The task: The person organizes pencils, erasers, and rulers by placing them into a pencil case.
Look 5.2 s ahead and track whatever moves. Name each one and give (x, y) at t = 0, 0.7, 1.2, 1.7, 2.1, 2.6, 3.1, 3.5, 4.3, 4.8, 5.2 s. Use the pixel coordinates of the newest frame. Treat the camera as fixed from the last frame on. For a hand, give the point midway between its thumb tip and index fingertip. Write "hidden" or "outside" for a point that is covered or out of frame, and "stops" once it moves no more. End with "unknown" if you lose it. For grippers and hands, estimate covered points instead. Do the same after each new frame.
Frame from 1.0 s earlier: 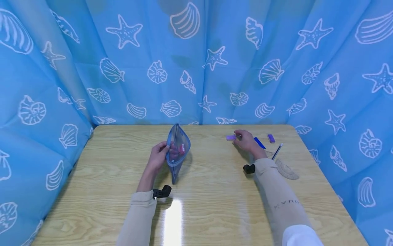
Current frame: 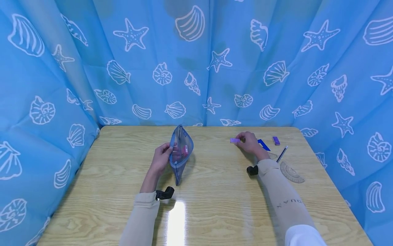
light purple eraser: (235, 140) (233, 137) (230, 137) (227, 137) (224, 137) (220, 138) (209, 137) (202, 135) (194, 133) (189, 132) (187, 134)
right hand: (237, 140) (235, 138) (233, 137) (229, 137) (227, 138) (222, 139) (212, 137) (205, 136) (198, 134) (193, 134) (191, 135)

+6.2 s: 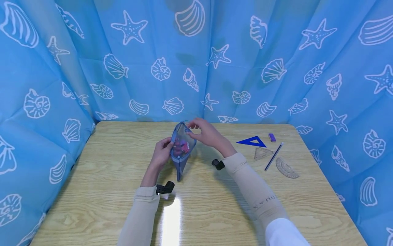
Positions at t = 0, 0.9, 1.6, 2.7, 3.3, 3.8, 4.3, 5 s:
right hand: (191, 130) (223, 145) (264, 152) (276, 152) (274, 153) (275, 149) (273, 148) (267, 149)

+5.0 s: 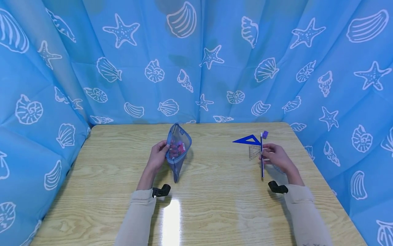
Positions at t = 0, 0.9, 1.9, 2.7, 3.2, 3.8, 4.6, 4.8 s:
dark blue pencil: (262, 156) (246, 160) (221, 157) (206, 137) (193, 130) (187, 129) (181, 137) (181, 139)
right hand: (262, 148) (246, 151) (223, 148) (209, 129) (197, 124) (191, 122) (185, 131) (184, 132)

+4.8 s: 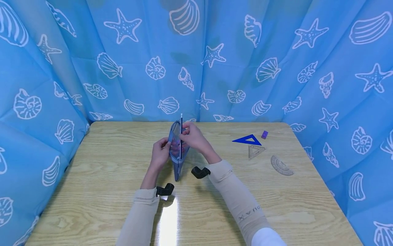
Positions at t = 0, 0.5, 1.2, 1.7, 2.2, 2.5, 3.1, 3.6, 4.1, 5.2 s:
right hand: (185, 131) (183, 135) (186, 136) (187, 137) (188, 137) (188, 136) (188, 139) (186, 141) (192, 135) (231, 142)

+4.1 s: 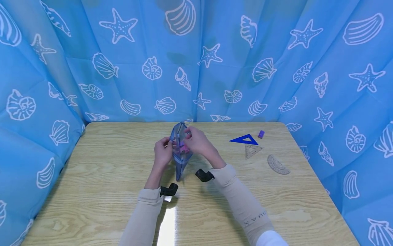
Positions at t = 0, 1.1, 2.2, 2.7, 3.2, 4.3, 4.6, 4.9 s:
right hand: (189, 135) (228, 142) (253, 147) (254, 148) (252, 148) (253, 151) (254, 154) (256, 153)

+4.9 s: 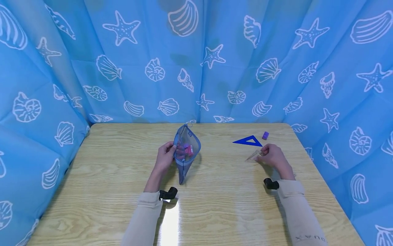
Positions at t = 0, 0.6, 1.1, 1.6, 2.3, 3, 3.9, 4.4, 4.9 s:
clear triangle ruler: (254, 156) (252, 155) (246, 153) (237, 153) (227, 153) (216, 150) (203, 150) (198, 148) (195, 148)
left hand: (182, 143) (183, 145) (184, 144) (186, 145) (187, 147) stops
right hand: (259, 154) (256, 155) (249, 151) (241, 151) (231, 150) (217, 146) (208, 144) (205, 144) (202, 141)

